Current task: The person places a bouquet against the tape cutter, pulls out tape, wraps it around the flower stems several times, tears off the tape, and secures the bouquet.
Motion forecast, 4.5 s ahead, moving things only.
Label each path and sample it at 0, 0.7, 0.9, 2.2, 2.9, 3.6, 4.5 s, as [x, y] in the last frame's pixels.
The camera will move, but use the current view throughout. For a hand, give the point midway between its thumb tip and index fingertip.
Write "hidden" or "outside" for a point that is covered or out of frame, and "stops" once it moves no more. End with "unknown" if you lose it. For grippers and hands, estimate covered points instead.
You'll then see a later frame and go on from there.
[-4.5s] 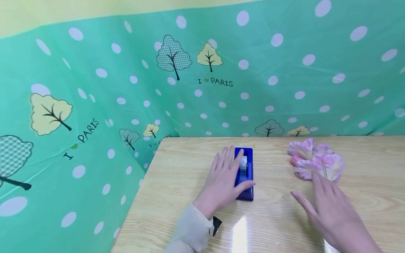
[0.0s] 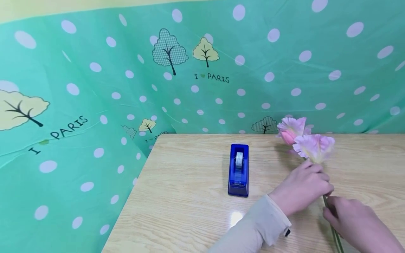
pink flower bouquet: [308, 145] [287, 139] [283, 138] [200, 165] [187, 177] [183, 183] [187, 186]
left hand: [328, 194] [311, 186] [308, 185] [244, 180] [225, 183] [221, 189] [228, 194]
right hand: [330, 214] [323, 207] [319, 205] [265, 194] [255, 196] [255, 203] [259, 204]

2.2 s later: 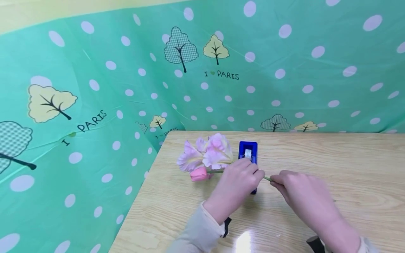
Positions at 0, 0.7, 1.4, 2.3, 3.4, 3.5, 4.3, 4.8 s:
pink flower bouquet: [210, 159] [197, 170] [194, 176] [197, 179] stops
left hand: [253, 175] [234, 178] [230, 184] [237, 189] stops
right hand: [274, 189] [263, 192] [264, 199] [268, 200] [246, 182] [246, 182] [245, 178] [244, 176]

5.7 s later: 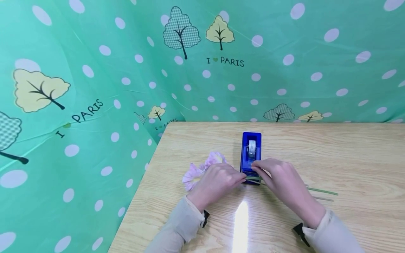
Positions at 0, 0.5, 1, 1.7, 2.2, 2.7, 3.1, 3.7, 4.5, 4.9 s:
right hand: [252, 169] [250, 174] [248, 180] [248, 187] [245, 189] [249, 178] [248, 179] [249, 180] [251, 185] [252, 184]

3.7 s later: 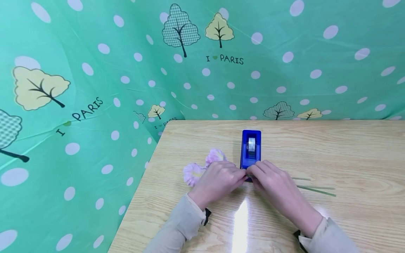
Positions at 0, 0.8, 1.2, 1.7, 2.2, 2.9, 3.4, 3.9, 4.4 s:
pink flower bouquet: [202, 169] [202, 170] [202, 171] [201, 171] [202, 170] [202, 169] [204, 167] [205, 163] [206, 161]

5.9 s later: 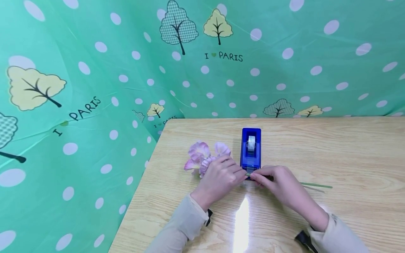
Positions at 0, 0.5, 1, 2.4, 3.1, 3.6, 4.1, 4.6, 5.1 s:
pink flower bouquet: [206, 160] [206, 161] [207, 160] [204, 164] [203, 168] stops

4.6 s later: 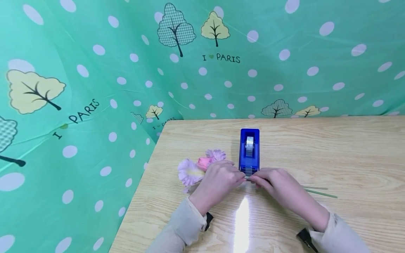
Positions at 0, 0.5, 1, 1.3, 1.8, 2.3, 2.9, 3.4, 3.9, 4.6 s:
right hand: [250, 182] [248, 183] [250, 183] [248, 183] [248, 184] [247, 176] [247, 176] [248, 182] [249, 182] [260, 164]

